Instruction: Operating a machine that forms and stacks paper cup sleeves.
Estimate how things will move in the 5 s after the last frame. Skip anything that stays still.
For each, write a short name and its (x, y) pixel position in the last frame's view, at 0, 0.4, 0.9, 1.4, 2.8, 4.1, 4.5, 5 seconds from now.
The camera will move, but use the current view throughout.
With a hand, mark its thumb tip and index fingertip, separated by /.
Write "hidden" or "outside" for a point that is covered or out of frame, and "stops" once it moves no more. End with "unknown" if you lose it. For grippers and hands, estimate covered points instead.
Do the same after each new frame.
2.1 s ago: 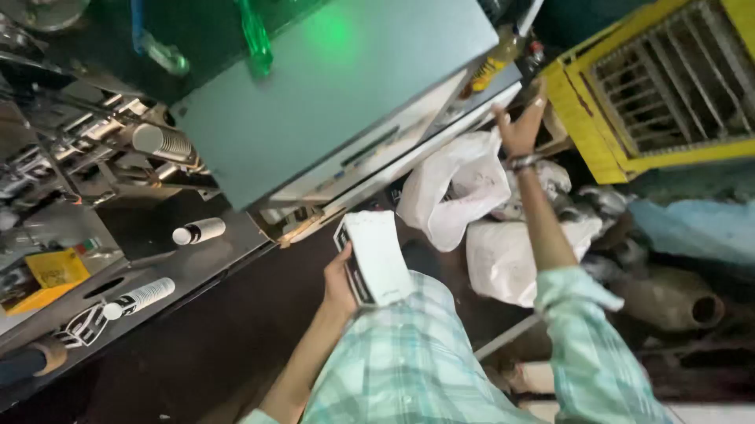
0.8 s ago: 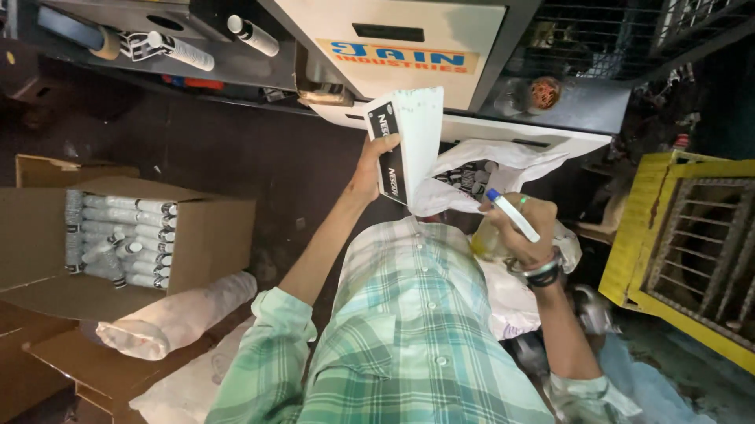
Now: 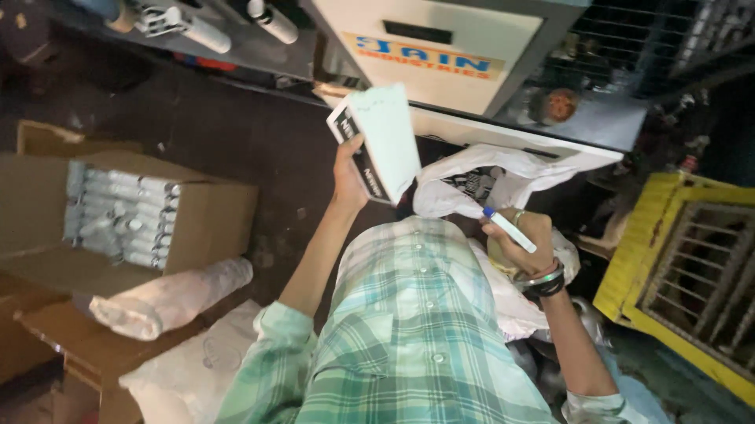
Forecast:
yellow spray bottle with white and blue trigger: (510, 241) (618, 134) (666, 51) (651, 47) hidden hidden hidden hidden
thick stack of Nescafe cup sleeve blanks: (377, 144) (384, 187) (377, 188) (402, 170) (80, 146) (98, 130) (100, 103) (188, 65)
left hand: (356, 139)/(376, 130) (355, 174)/(375, 162) (348, 179)/(363, 164) (401, 153)/(412, 153) (19, 129)/(17, 119) (84, 99)/(126, 122) (123, 79)/(144, 94) (201, 54)/(205, 48)
right hand: (485, 227)/(497, 223) (674, 90)/(663, 83) (728, 13)/outside (433, 135)/(435, 94) (99, 108)/(93, 123) (118, 80)/(128, 84) (75, 109)/(94, 73) (166, 88)/(187, 79)

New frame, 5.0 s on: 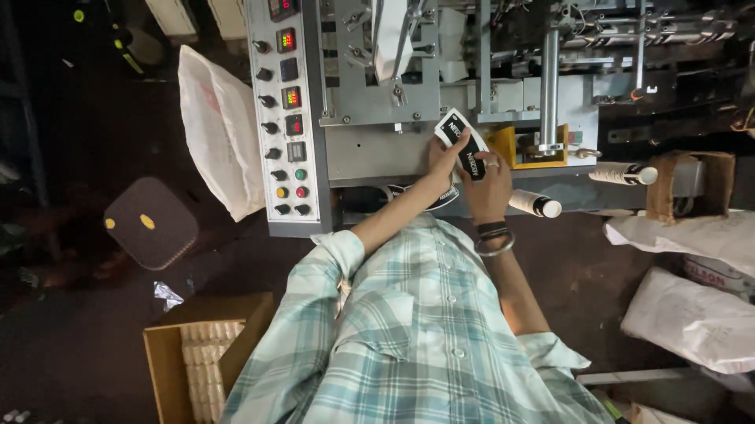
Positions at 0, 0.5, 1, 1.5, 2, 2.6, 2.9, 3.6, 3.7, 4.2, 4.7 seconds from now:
small bunch of Nescafe cup sleeve blanks: hidden hidden hidden hidden hidden hidden hidden hidden hidden (385, 159) (401, 159)
left hand: (468, 134)/(460, 131) (473, 134)/(465, 138) (459, 129)/(466, 135) (419, 138)/(409, 140) (390, 118)/(401, 123) (401, 133)/(397, 124) (412, 125)/(416, 126) (371, 120)/(383, 129) (371, 124)/(383, 133) (399, 150)/(363, 104) (410, 160)/(391, 113)
right hand: (459, 169)/(479, 154) (469, 170)/(484, 148) (469, 164)/(491, 148) (467, 162)/(490, 147) (468, 168)/(489, 152) (473, 163)/(490, 149) (469, 162)/(487, 147) (468, 164)/(485, 149) (459, 166)/(474, 150) (404, 190)/(408, 160) (415, 193)/(421, 165)

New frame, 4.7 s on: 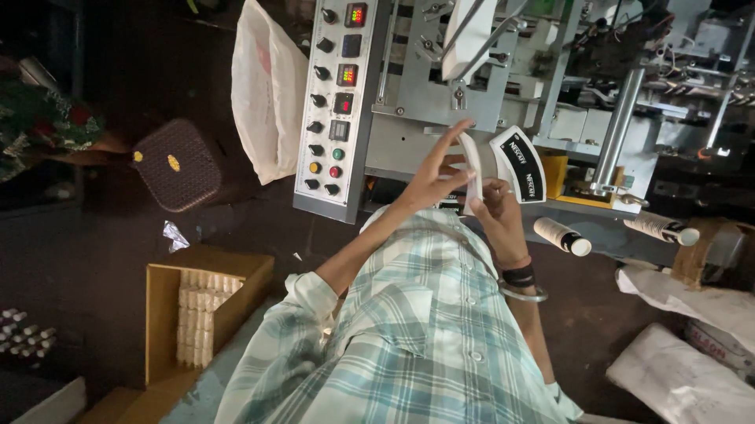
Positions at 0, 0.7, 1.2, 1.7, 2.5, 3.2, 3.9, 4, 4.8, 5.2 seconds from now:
small bunch of Nescafe cup sleeve blanks: (472, 172) (456, 181) (444, 157) (455, 156) (457, 149) (432, 137) stops
small bunch of Nescafe cup sleeve blanks: hidden hidden hidden hidden hidden (501, 168) (428, 155) (430, 153) (441, 153) (437, 158)
left hand: (473, 174)/(465, 122) (467, 176)/(459, 158) (427, 164)/(423, 133) (429, 169)/(400, 138) (420, 160)/(405, 136) (442, 166)/(443, 143) (432, 157)/(422, 112) (434, 156)/(424, 113) (443, 146)/(441, 141) (444, 150)/(439, 130)
right hand: (467, 206)/(479, 180) (458, 215)/(463, 190) (450, 175)/(467, 153) (457, 177)/(476, 156) (501, 191)/(526, 176) (493, 189)/(520, 172) (426, 190)/(438, 154) (428, 184)/(439, 152) (449, 182)/(452, 157) (444, 194)/(447, 178)

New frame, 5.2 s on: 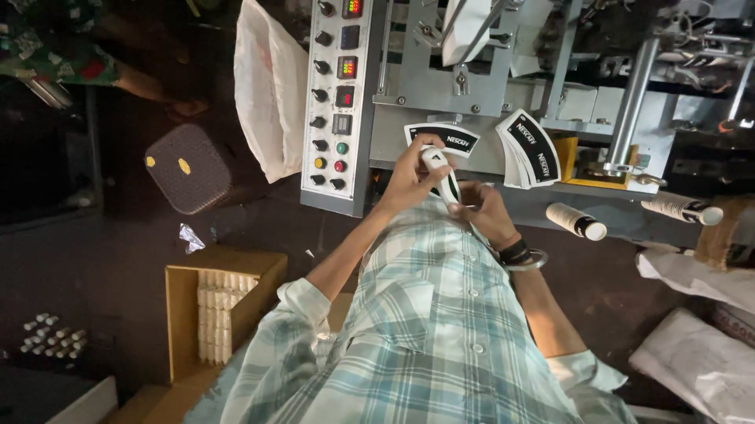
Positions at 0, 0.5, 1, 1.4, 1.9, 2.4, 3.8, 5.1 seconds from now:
small bunch of Nescafe cup sleeve blanks: (441, 174) (441, 141) hidden hidden hidden hidden hidden hidden
small bunch of Nescafe cup sleeve blanks: hidden hidden (526, 149) (484, 157) (481, 173) (458, 179) (486, 174) (450, 145)
left hand: (448, 169)/(442, 148) (417, 158)/(415, 124) (421, 162)/(415, 124) (489, 177)/(485, 115) (484, 178)/(484, 132) (468, 178)/(463, 156) (478, 169)/(484, 146) (427, 165)/(417, 124)
right hand: (451, 209)/(452, 192) (458, 158)/(468, 126) (516, 174)/(541, 159) (472, 198)/(491, 165) (475, 197)/(484, 175) (458, 215)/(462, 196) (483, 192)/(487, 166) (506, 173)/(534, 154)

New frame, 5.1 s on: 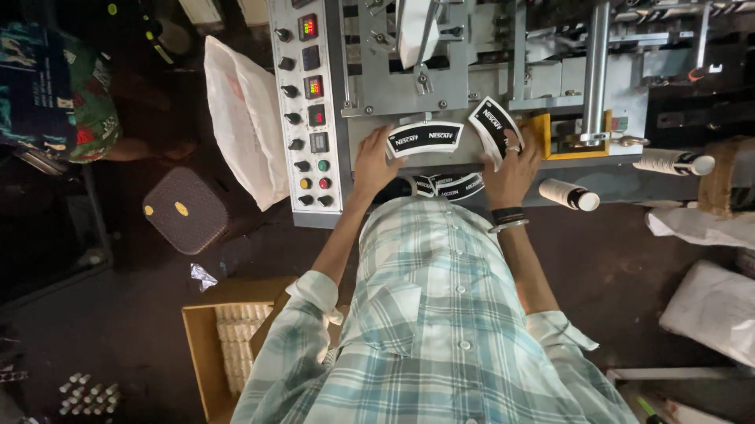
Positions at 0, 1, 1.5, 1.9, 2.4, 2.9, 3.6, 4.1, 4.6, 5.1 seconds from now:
small bunch of Nescafe cup sleeve blanks: (497, 127) (444, 169) (425, 169) (429, 137) hidden hidden hidden hidden hidden hidden
small bunch of Nescafe cup sleeve blanks: hidden hidden hidden hidden (499, 125) (458, 155) (440, 179) (432, 147) (426, 136) hidden
left hand: (407, 161)/(388, 123) (441, 164)/(438, 156) (421, 167)/(419, 149) (403, 158)/(391, 126) (408, 158)/(395, 123) (464, 168)/(456, 118) (452, 182)/(443, 153) (422, 171)/(404, 133) (407, 156)/(396, 122) (419, 144)/(403, 130)
right hand: (485, 154)/(508, 130) (455, 188)/(451, 161) (441, 195)/(448, 179) (457, 154)/(476, 120) (496, 150)/(520, 126) (463, 184)/(468, 152) (446, 218)/(451, 193) (454, 161)/(456, 125) (440, 156)/(451, 113) (446, 133)/(447, 134)

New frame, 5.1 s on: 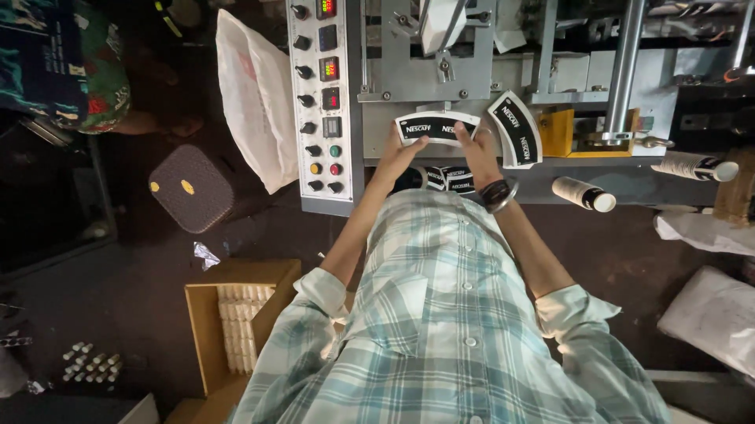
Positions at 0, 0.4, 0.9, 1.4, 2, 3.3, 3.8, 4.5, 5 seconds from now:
small bunch of Nescafe cup sleeve blanks: hidden hidden (515, 129) (478, 146) (473, 163) (468, 160) (469, 167) (470, 177) (469, 177)
left hand: (427, 139)/(411, 123) (428, 144)/(398, 121) (422, 153)/(385, 124) (486, 160)/(470, 96) (477, 173)/(474, 126) (470, 166)/(466, 119) (472, 166)/(470, 127) stops
right hand: (455, 129)/(455, 130) (454, 134)/(465, 120) (508, 151)/(534, 130) (470, 187)/(487, 150) (469, 201)/(483, 166) (471, 199)/(484, 168) (463, 200)/(478, 168) (473, 192)/(479, 168) (480, 188)/(481, 169)

